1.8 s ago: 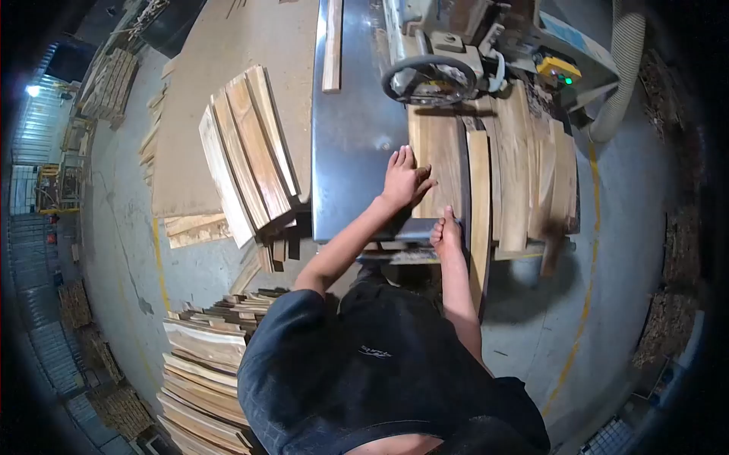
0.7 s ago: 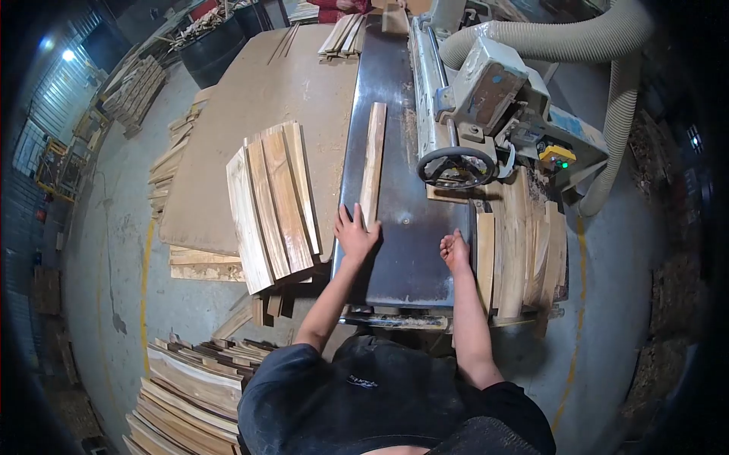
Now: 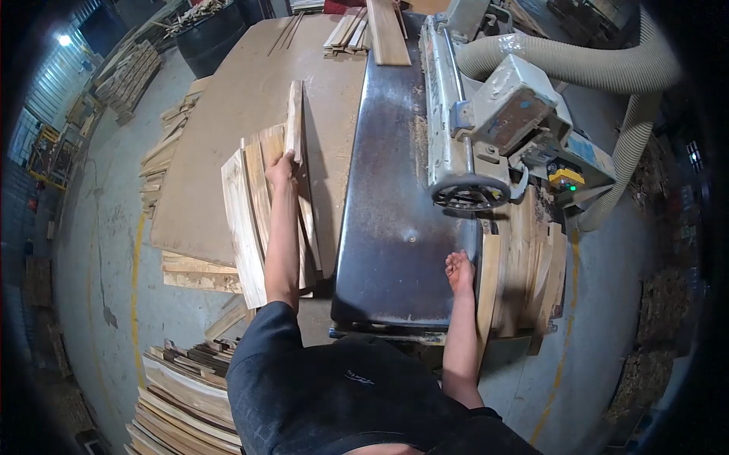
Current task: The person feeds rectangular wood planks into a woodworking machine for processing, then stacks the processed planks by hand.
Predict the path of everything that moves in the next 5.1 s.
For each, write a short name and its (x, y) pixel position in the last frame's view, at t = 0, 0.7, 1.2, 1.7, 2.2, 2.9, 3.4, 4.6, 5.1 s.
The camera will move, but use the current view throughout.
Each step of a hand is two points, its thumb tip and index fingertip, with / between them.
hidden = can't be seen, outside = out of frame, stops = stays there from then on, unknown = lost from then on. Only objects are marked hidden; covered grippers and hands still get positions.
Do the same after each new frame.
narrow pale wood strip: (294, 123) (282, 96) (307, 64) stops
wide light brown plank: (387, 32) (387, 32) (385, 128) (426, 326) (386, 260) (328, 120) (355, 122) (318, 108) (281, 110)
left hand: (295, 151)/(286, 153) (260, 128)/(268, 134) (400, 189)/(391, 173) (404, 286)/(373, 257) (417, 243)/(393, 222) (370, 145)/(343, 140) (394, 181)/(374, 162) (349, 139)/(327, 141) (266, 161)/(309, 139)
right hand: (464, 249)/(454, 253) (465, 250)/(456, 253) (466, 253)/(459, 253) (441, 290)/(437, 286) (443, 295)/(437, 293) (439, 283)/(435, 287) (442, 267)/(438, 273) stops

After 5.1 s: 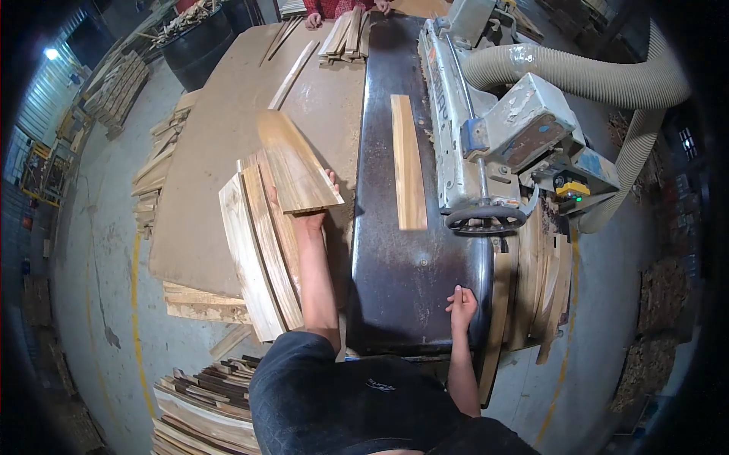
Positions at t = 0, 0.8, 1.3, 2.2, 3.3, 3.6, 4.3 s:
wide light brown plank: (296, 162) (303, 106) (357, 215) (435, 338) (463, 256) (462, 247) hidden
narrow honey-colored plank: (408, 162) (408, 162) (408, 162) (408, 162) (410, 178) (398, 227) (444, 332)
left hand: (269, 191)/(313, 164) (280, 113)/(313, 103) (343, 249)/(364, 254) (427, 385)/(407, 363) (429, 240)/(417, 220) (385, 268)/(407, 262) (440, 370)/(432, 346)
right hand: (459, 287)/(453, 292) (460, 287)/(454, 294) (440, 299)/(433, 299) (429, 395)/(425, 389) (471, 284)/(462, 295) (473, 258)/(463, 267) (441, 387)/(434, 381)

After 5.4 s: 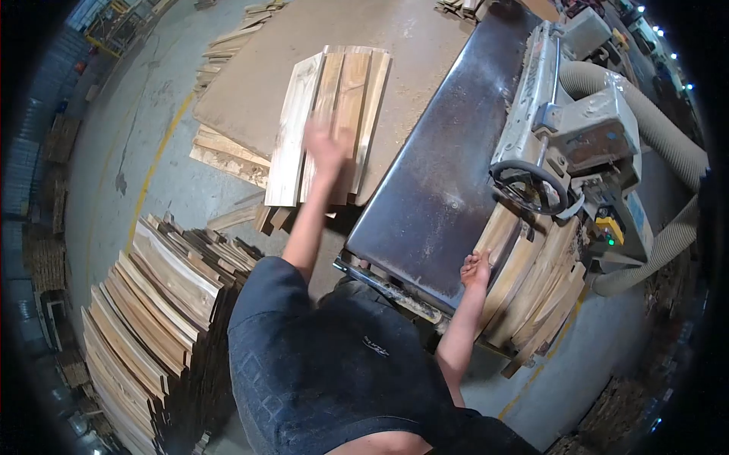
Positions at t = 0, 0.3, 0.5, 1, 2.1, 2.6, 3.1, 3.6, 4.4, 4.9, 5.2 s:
narrow honey-colored plank: (497, 233) (501, 225) (507, 218) hidden hidden hidden hidden hidden hidden hidden hidden
whitish wood plank: (293, 129) (297, 128) (310, 152) (417, 252) (465, 273) (482, 239) (484, 243) (493, 227) hidden hidden hidden
pale grained wood plank: (326, 102) (326, 102) (326, 102) (326, 102) (326, 102) (326, 102) (313, 140) (313, 174) (440, 300) (483, 262) (489, 248)
tan plank with pale edge: hidden hidden hidden hidden hidden hidden hidden hidden hidden (464, 142) (468, 125)
left hand: (349, 132)/(332, 116) (306, 171)/(279, 151) (335, 201)/(306, 180) (402, 292)/(405, 274) (435, 302)/(434, 288) (470, 231)/(470, 228) (326, 163)/(305, 145) (291, 171)/(329, 161) (421, 327)/(428, 305) (475, 258)/(481, 244) (454, 170)/(447, 146)
right hand: (491, 249)/(475, 253) (499, 227)/(485, 228) (488, 243)/(474, 243) (410, 329)/(407, 311) (438, 335)/(432, 324) (472, 281)/(457, 289) (474, 288)/(458, 299) (490, 252)/(479, 261) (396, 348)/(392, 342) (460, 301)/(443, 312) (477, 280)/(459, 290)

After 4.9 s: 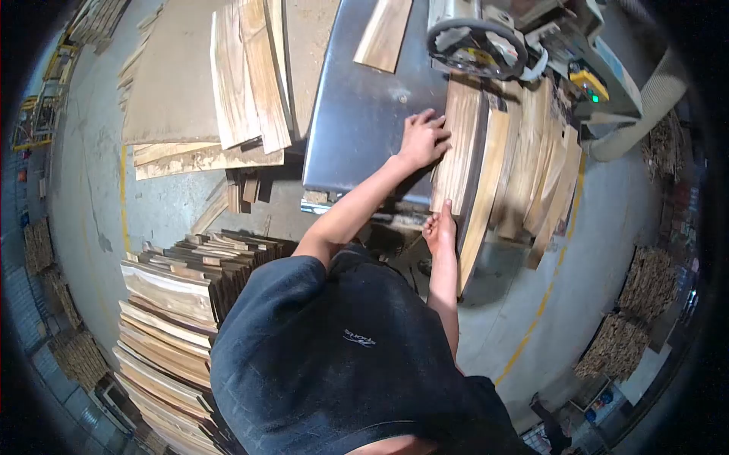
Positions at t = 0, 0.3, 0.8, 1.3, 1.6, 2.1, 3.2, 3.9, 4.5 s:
pale grained wood plank: (458, 148) (460, 132) (463, 112) hidden hidden hidden hidden hidden hidden
reddish tan wood plank: (264, 74) (264, 74) (264, 74) (264, 74) (264, 74) (264, 74) (308, 124) (456, 182) (464, 133)
tan plank with pale edge: (384, 32) (382, 13) (337, 106) (414, 226) (449, 205) (461, 151) (464, 99) hidden hidden
left hand: (447, 147)/(449, 129) (387, 63)/(369, 44) (334, 178)/(338, 170) (410, 245)/(406, 219) (438, 224)/(440, 205) (441, 125)/(439, 114) (299, 148)/(321, 132) (453, 221)/(452, 193) (416, 63)/(410, 42)
right hand: (450, 199)/(437, 217) (460, 171)/(445, 188) (448, 151)/(425, 146) (404, 287)/(396, 283) (424, 269)/(417, 267) (443, 215)/(423, 223) (388, 176)/(377, 170) (428, 256)/(411, 254) (457, 168)/(442, 176)

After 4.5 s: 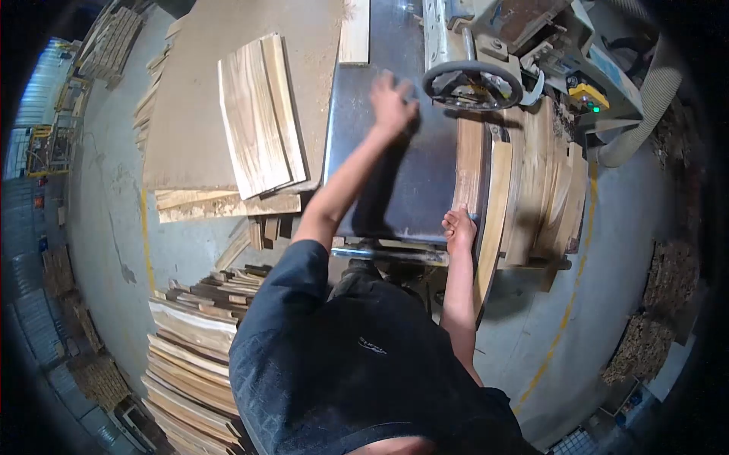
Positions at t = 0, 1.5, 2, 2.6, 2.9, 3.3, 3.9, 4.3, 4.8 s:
narrow whitish plank: (354, 31) (472, 208) (462, 172) (471, 143) (471, 143) hidden hidden hidden hidden
wide grained plank with white edge: (252, 119) (252, 119) (252, 119) (277, 164) (332, 204) (436, 227) (454, 174) (452, 144) (456, 121)
yellowish plank with pale edges: (284, 108) (284, 108) (284, 108) (284, 108) (284, 108) (284, 108) (284, 108) (284, 108) (271, 119)
left hand: (416, 103)/(408, 83) (468, 202)/(462, 181) (282, 116)/(270, 111) (304, 198)/(268, 204) (351, 257)/(321, 241) (413, 287)/(390, 251) (433, 203)/(416, 180) (331, 106)/(317, 97) (303, 165)/(286, 144)
right hand: (465, 203)/(451, 212) (455, 251)/(439, 263) (465, 208)/(453, 218) (442, 184)/(435, 189) (418, 255)/(413, 249) (434, 300)/(442, 281) (459, 229)/(443, 245) (468, 181)/(456, 194) (462, 148)/(452, 159)

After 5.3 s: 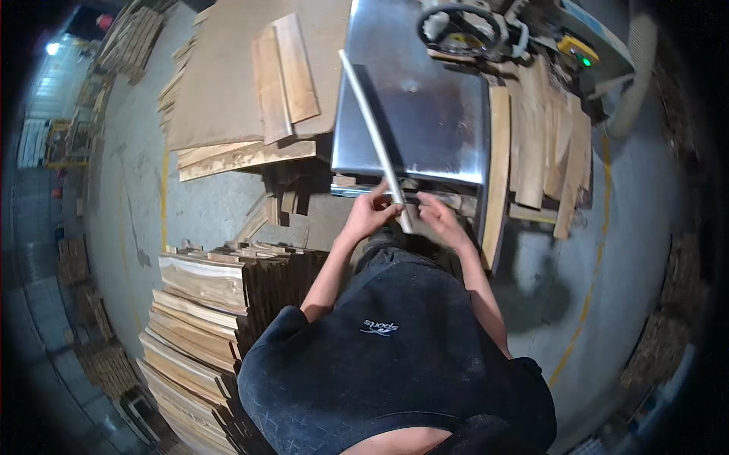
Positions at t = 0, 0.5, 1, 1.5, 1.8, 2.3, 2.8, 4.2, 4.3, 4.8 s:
yellowish plank with pale edges: (375, 139) (462, 150) (461, 105) (459, 86) (450, 74) hidden hidden hidden hidden hidden
pinkish brown wood plank: (271, 86) (271, 86) (271, 86) (270, 97) (288, 126) (435, 163) (464, 124) hidden hidden hidden
wide golden wood plank: (296, 68) (296, 68) (296, 68) (296, 68) (296, 68) (296, 68) (296, 68) (370, 143) (379, 141) (392, 151)
left hand: (399, 207)/(394, 179) (467, 178)/(465, 150) (396, 68)/(396, 60) (272, 115)/(258, 113) (296, 144)/(305, 135) (437, 220)/(432, 185) (458, 143)/(454, 113) (388, 193)/(374, 170) (399, 191)/(377, 164) (382, 194)/(367, 177)
right hand: (421, 212)/(419, 195) (448, 225)/(443, 225) (463, 148)/(451, 157) (464, 109)/(452, 117) (406, 131)/(400, 131) (434, 235)/(432, 228) (472, 174)/(452, 187) (407, 204)/(420, 185) (423, 204)/(435, 192) (434, 234)/(434, 222)

